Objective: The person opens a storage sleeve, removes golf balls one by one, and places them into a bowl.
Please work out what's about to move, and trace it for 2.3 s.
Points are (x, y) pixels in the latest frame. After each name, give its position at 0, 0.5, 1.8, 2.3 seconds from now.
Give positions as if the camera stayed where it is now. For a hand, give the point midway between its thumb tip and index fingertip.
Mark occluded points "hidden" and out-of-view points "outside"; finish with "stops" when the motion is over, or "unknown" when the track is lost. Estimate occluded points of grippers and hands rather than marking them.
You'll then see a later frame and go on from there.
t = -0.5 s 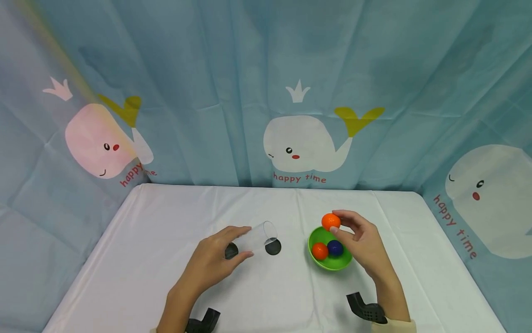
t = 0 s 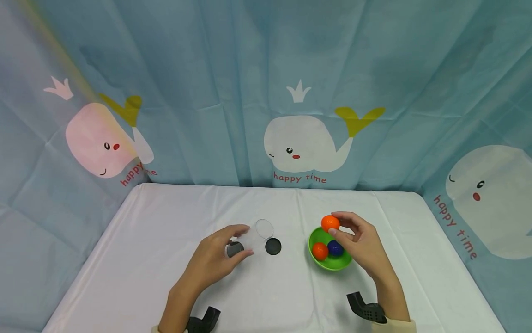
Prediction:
clear plastic storage sleeve: (254, 236) (247, 236) (244, 238) (242, 240)
orange golf ball: (330, 224) (329, 228) (321, 241) (321, 241)

